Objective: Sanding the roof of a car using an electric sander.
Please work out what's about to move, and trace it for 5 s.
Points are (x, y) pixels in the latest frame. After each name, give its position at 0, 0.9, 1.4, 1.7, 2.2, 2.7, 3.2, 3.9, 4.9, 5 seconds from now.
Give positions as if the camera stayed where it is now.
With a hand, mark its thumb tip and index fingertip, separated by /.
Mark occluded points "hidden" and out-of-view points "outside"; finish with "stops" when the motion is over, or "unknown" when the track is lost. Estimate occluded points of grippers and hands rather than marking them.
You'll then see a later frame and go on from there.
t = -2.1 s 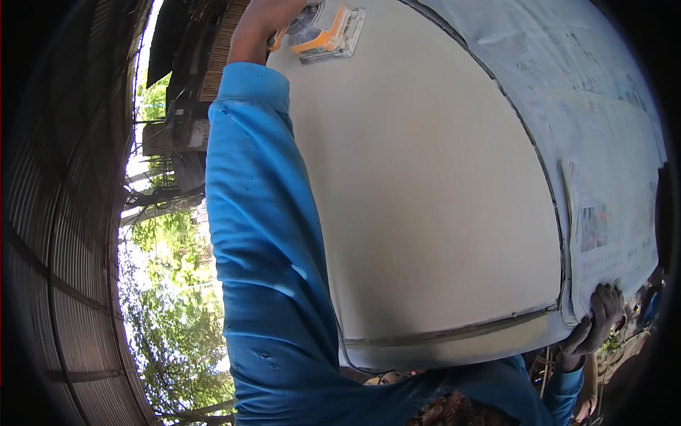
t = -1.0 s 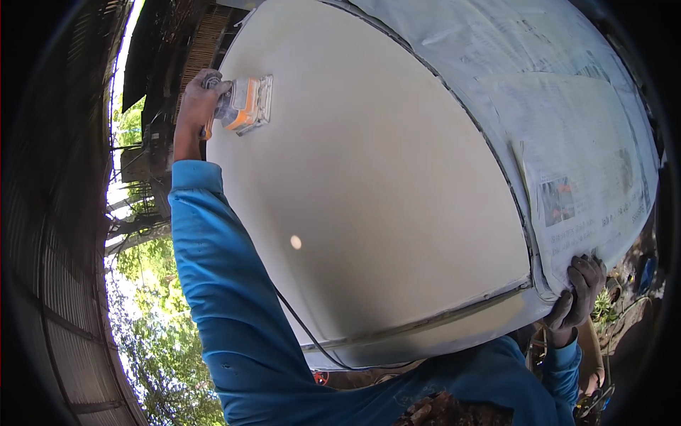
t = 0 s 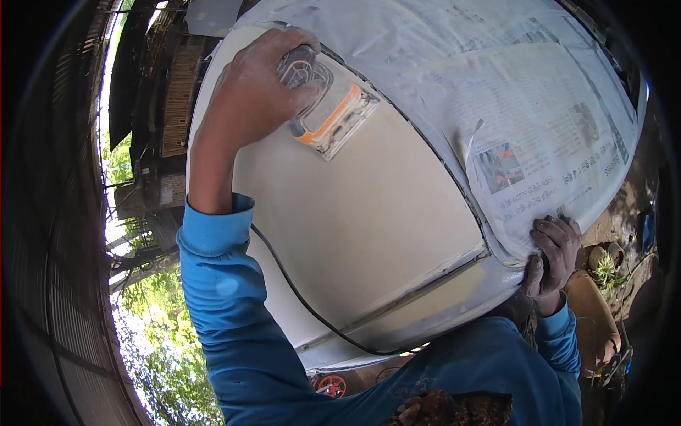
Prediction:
orange and grey electric sander: (326, 104) (329, 110) (321, 107) (370, 136) (361, 141) (349, 140) (307, 99) (317, 108) (444, 236) (368, 165)
left hand: (313, 84)/(310, 48) (315, 92)/(313, 54) (307, 91)/(304, 56) (348, 119)/(351, 76) (337, 126)/(341, 86) (328, 126)/(331, 84) (295, 77)/(287, 47) (306, 81)/(302, 47) (399, 220)/(438, 170) (358, 142)/(349, 96)

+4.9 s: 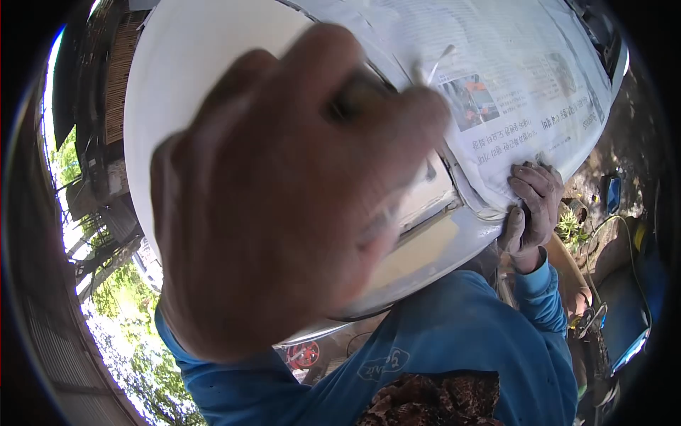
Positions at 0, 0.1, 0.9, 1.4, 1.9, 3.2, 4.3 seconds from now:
orange and grey electric sander: (410, 181) (296, 95) (314, 168) (240, 154) (269, 213) (231, 151) (241, 291)
left hand: (342, 163)/(396, 85) (282, 65)/(269, 9) (289, 100)/(238, 65) outside outside outside outside
right hand: (516, 204)/(516, 179) (517, 205)/(517, 180) (249, 201)/(217, 42) (175, 136)/(161, 113) (214, 199)/(188, 168) (171, 137)/(167, 120) (212, 286)/(198, 274)

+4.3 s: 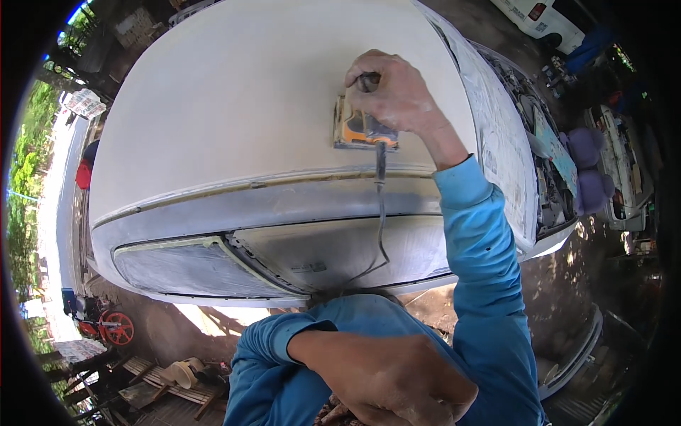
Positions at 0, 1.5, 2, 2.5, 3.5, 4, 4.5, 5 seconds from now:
orange and grey electric sander: (364, 121) (446, 123) (386, 70) (434, 136) (360, 130) (433, 109) (322, 105) (455, 101)
left hand: outside (489, 101)/(484, 88) (400, 23)/(395, 20) (475, 105)/(466, 94) (408, 85)/(402, 75) (481, 67)/(475, 65) (330, 38)/(332, 34) (497, 63)/(492, 63)
right hand: (361, 97)/(358, 83) (427, 89)/(433, 54) (378, 43)/(382, 16) (406, 94)/(410, 54) (380, 111)/(377, 81) (453, 73)/(468, 57) (299, 74)/(300, 64) (456, 71)/(468, 55)

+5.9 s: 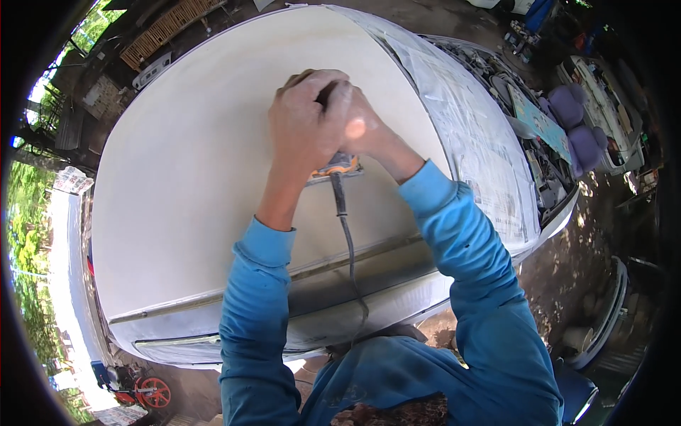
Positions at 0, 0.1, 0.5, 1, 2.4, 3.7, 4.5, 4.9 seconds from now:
orange and grey electric sander: (334, 160) (368, 161) (413, 110) (299, 99) (326, 70) (394, 74) (293, 134) (400, 156)
left hand: (345, 86)/(342, 79) (391, 93)/(388, 86) (441, 56)/(437, 56) (298, 33)/(300, 31) (331, 10)/(329, 12) (416, 23)/(411, 23) (284, 66)/(286, 61) (434, 93)/(430, 86)
right hand: (311, 128)/(307, 107) (349, 123)/(352, 104) (408, 67)/(416, 53) (276, 67)/(279, 53) (302, 35)/(301, 28) (385, 39)/(389, 30) (262, 105)/(254, 85) (388, 118)/(392, 99)

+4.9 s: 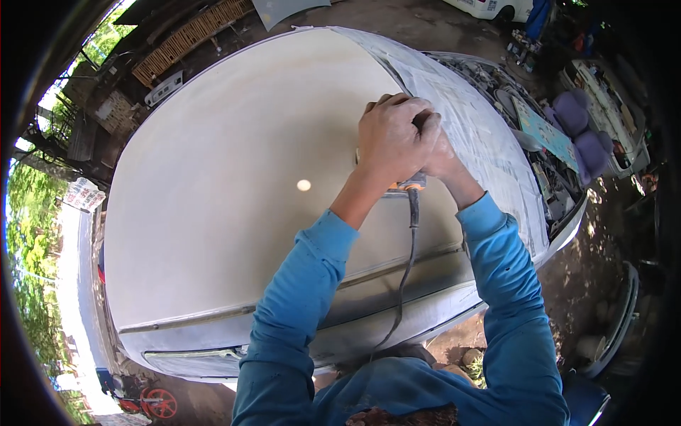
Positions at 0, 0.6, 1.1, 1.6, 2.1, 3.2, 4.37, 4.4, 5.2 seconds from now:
orange and grey electric sander: (402, 180) (369, 74) (278, 106) (334, 163) (423, 130) (339, 172) (266, 192) (270, 194) (377, 169)
left hand: (432, 117)/(429, 110) (378, 23)/(376, 26) (269, 52)/(271, 54) (322, 102)/(324, 103) (437, 79)/(432, 75) (329, 109)/(327, 106) (245, 125)/(247, 118) (249, 128)/(250, 120) (397, 101)/(394, 97)
right hand: (389, 143)/(393, 124) (354, 40)/(352, 30) (254, 78)/(252, 71) (324, 113)/(326, 89) (404, 79)/(410, 62) (332, 119)/(332, 92) (241, 157)/(232, 141) (244, 160)/(235, 144) (366, 127)/(367, 106)

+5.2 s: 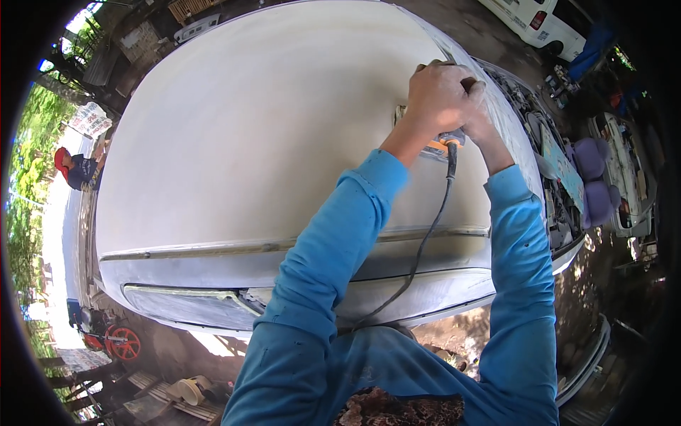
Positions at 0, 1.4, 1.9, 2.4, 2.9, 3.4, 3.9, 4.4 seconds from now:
orange and grey electric sander: (438, 138) (440, 148) (405, 149) (343, 141) (407, 142) (464, 162) (370, 144) (353, 165)
left hand: (479, 85)/(472, 82) (482, 98)/(476, 91) (440, 89)/(435, 81) (339, 81)/(337, 79) (437, 85)/(422, 84) (502, 125)/(494, 118) (376, 81)/(371, 78) (377, 88)/(372, 82)
right hand: (437, 98)/(441, 81) (436, 110)/(439, 92) (401, 110)/(404, 89) (336, 86)/(333, 67) unknown

